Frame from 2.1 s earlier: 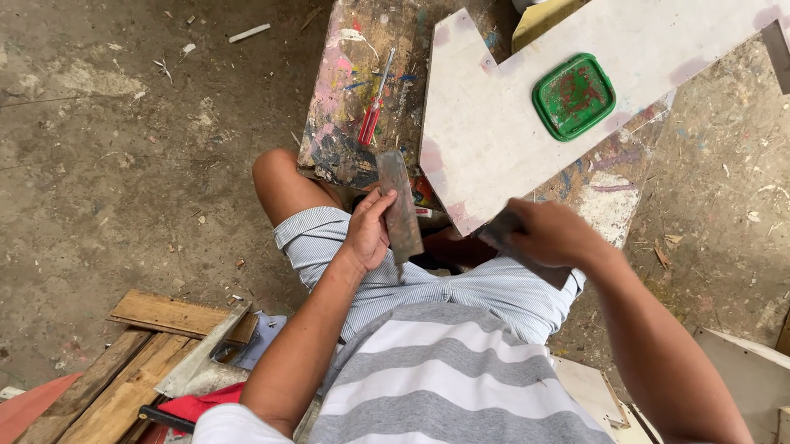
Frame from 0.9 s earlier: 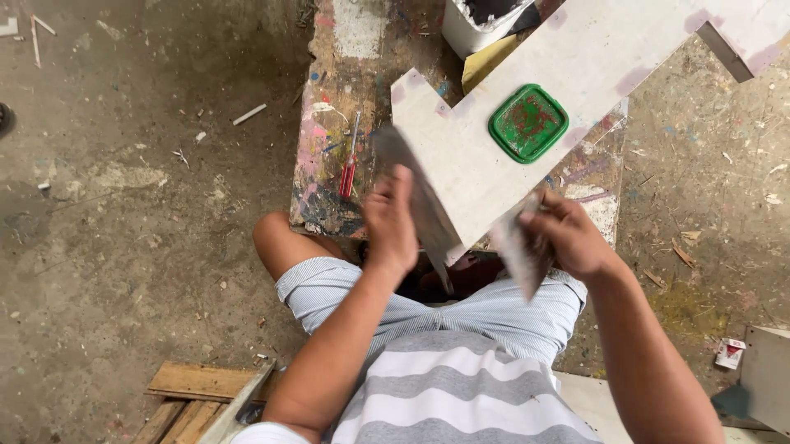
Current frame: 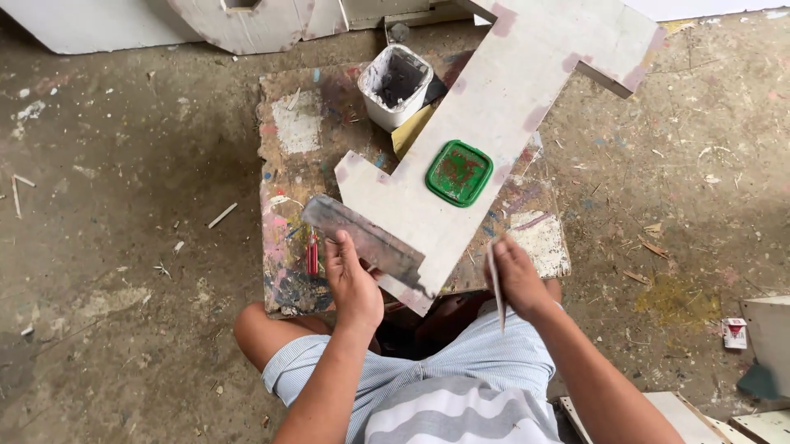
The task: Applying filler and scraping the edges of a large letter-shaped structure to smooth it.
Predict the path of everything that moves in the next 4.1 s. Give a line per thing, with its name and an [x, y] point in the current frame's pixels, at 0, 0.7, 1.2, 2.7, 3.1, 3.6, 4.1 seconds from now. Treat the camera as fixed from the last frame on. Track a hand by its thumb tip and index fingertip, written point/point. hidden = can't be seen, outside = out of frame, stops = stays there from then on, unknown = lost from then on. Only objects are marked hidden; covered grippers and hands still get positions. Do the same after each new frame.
long narrow metal blade with hook: [364, 242] [423, 249] [424, 243] [361, 252] [357, 237] [355, 238] [297, 240]
wide rectangular metal scraper: [496, 284] [473, 265] [475, 275] [598, 340] [494, 267] [478, 269] [439, 290]
large white letter-shaped structure: [500, 117] [500, 117] [500, 117] [500, 117] [492, 113] [488, 115] [474, 136]
left hand: [334, 233]/[352, 245] [428, 266]/[421, 264] [423, 248]/[421, 245] [357, 251]/[362, 249] [347, 231]/[355, 234] [345, 231]/[355, 239] [287, 237]/[297, 241]
right hand: [497, 245]/[487, 258] [461, 251]/[466, 231] [476, 252]/[451, 255] [592, 294]/[586, 318] [467, 235]/[476, 253] [447, 237]/[457, 258] [414, 253]/[423, 275]

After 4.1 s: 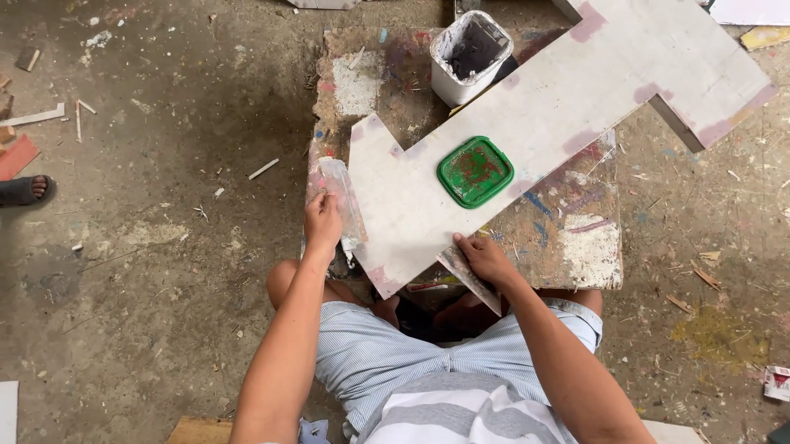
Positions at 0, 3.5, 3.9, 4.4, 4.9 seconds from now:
long narrow metal blade with hook: [342, 202] [433, 167] [418, 156] [424, 144] [502, 187]
wide rectangular metal scraper: [470, 279] [549, 162] stops
large white letter-shaped structure: [541, 123] [658, 97] stops
white tube with red cap: hidden hidden [516, 216] [483, 173] [510, 177]
left hand: [333, 198]/[341, 203] [435, 165]/[428, 177] [413, 148]/[408, 163] [420, 134]/[422, 147] [508, 176]/[512, 185]

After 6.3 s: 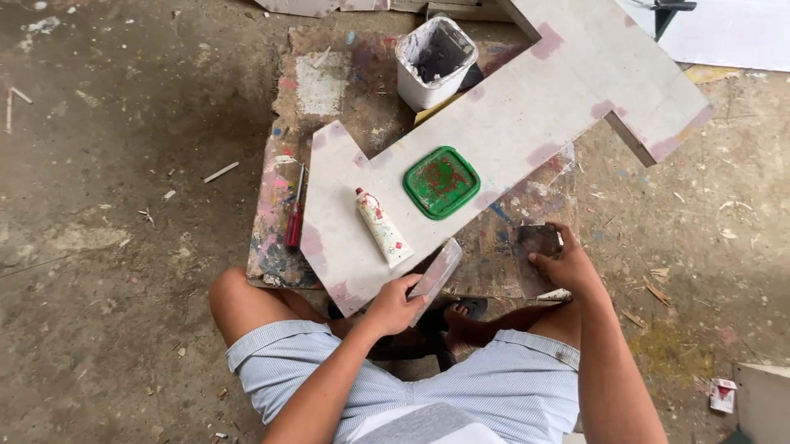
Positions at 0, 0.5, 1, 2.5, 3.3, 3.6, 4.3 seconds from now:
long narrow metal blade with hook: [434, 277] [473, 263] [475, 242] [489, 308] [450, 311] [453, 309] [458, 252]
wide rectangular metal scraper: [538, 260] [542, 257] [512, 277] [506, 280] [472, 284] [474, 295] [537, 271]
left hand: [428, 295]/[425, 276] [456, 275]/[454, 270] [449, 252]/[456, 257] [495, 296]/[498, 290] [476, 275]/[489, 302] [480, 269]/[494, 300] [454, 234]/[462, 255]
right hand: [524, 259]/[545, 225] [519, 241]/[541, 205] [490, 275]/[508, 241] [504, 252]/[510, 230] [458, 274]/[485, 234] [460, 295]/[482, 246] [567, 285]/[576, 270]

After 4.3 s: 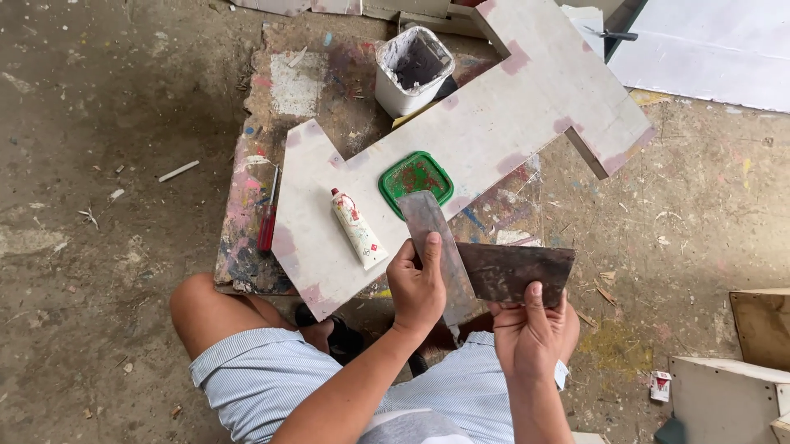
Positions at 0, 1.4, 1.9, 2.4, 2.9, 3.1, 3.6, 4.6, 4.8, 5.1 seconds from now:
long narrow metal blade with hook: [438, 257] [481, 274] [502, 257] [464, 219] [560, 227] [573, 229] [675, 269] [608, 248] [600, 252] [524, 239]
wide rectangular metal scraper: [516, 274] [531, 299] [479, 352] [498, 378] [514, 301] [503, 289] [560, 280] [547, 271] [529, 266] [495, 288]
left hand: [435, 238]/[442, 259] [486, 259]/[478, 291] [509, 242]/[497, 276] [469, 221]/[447, 252] [495, 280]/[484, 242] [508, 307]/[496, 276] [480, 317]/[456, 325] [467, 320]/[446, 337] [417, 296]/[418, 268] [368, 245]/[354, 232]
right hand: [539, 287]/[546, 273] [555, 283]/[538, 281] [486, 286]/[468, 312] [454, 333]/[470, 336] [532, 244]/[527, 283] [545, 238]/[527, 272] [623, 258]/[597, 279] [610, 249]/[582, 272] [576, 243]/[559, 250] [516, 243]/[510, 270]

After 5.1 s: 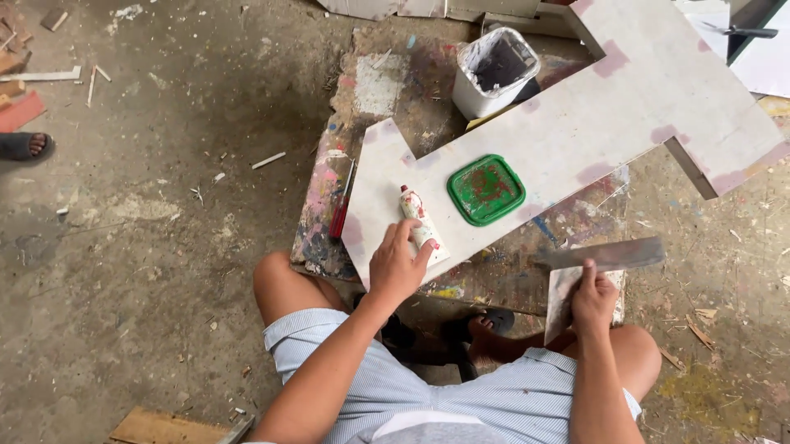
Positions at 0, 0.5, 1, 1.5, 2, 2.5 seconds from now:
long narrow metal blade with hook: [602, 255] [600, 260] [572, 255] [572, 253] [579, 253] [584, 250]
wide rectangular metal scraper: [563, 303] [560, 307] [553, 305] [555, 300] [549, 279] [554, 278]
white tube with red cap: [421, 223] [410, 188] [436, 202] [447, 221] [449, 189] [509, 166]
left hand: [434, 242]/[421, 228] [410, 213]/[401, 196] [432, 224]/[424, 206] [446, 236]/[437, 218] [446, 189]/[440, 176] [509, 148]/[513, 135]
right hand: [593, 259]/[583, 287] [575, 260]/[571, 288] [574, 261]/[564, 286] [581, 259]/[569, 289] [573, 248]/[578, 249] [516, 158]/[517, 139]

